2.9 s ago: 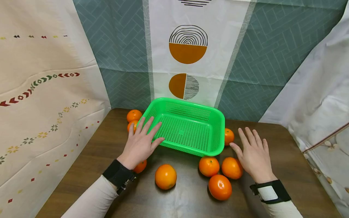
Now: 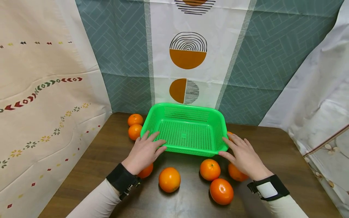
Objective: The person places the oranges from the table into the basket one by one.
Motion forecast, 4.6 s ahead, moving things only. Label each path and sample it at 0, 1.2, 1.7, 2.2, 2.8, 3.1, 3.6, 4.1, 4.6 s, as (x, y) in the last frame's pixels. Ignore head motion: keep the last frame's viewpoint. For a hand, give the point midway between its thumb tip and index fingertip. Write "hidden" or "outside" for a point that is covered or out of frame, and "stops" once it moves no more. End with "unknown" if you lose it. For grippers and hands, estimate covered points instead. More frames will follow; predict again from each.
right hand: (220, 146) (222, 145) (223, 150) (222, 163) (218, 182) (213, 194) (214, 197) stops

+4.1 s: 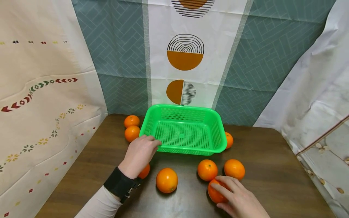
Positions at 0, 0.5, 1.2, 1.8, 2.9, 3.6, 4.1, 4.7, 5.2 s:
glossy reddish orange: (219, 191) (219, 191) (219, 192) (217, 175) (205, 150) (200, 143) (197, 139) (186, 134) (177, 133)
right hand: (212, 197) (213, 196) (211, 196) (210, 180) (200, 155) (195, 147) (191, 142) (181, 136) (171, 134)

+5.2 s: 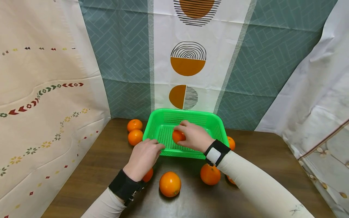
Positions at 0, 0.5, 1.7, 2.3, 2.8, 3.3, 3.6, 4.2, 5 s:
glossy reddish orange: (180, 136) (172, 138) (167, 142) stops
right hand: (174, 138) (166, 140) (161, 144) (159, 144) (160, 144) (165, 142) (175, 142) (198, 147) (221, 162)

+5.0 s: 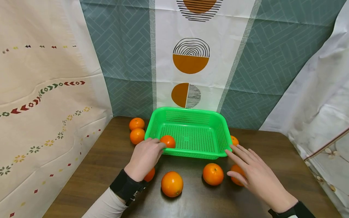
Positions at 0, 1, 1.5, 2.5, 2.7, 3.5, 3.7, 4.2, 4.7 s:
right hand: (225, 163) (232, 175) (232, 177) (233, 175) (235, 176) (235, 173) (236, 172) (237, 172) (239, 172)

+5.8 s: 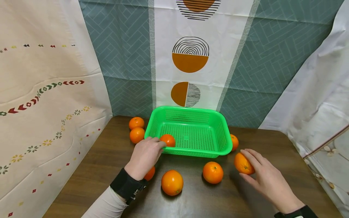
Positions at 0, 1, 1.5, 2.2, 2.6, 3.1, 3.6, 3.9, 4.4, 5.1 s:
orange: (245, 163) (234, 152) (231, 145) (219, 141) (216, 139) (209, 137) (202, 136) (199, 136) (196, 136) (192, 137)
right hand: (239, 165) (229, 155) (225, 147) (214, 142) (211, 140) (204, 137) (198, 136) (194, 136) (191, 136) (188, 137)

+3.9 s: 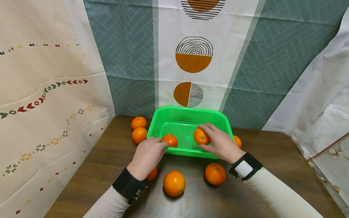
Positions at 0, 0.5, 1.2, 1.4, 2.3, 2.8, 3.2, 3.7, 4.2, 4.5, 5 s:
orange: (202, 136) (199, 136) (195, 137) (194, 138) (188, 141) (187, 142) stops
right hand: (197, 137) (194, 136) (191, 137) (190, 137) (184, 141) (183, 141) stops

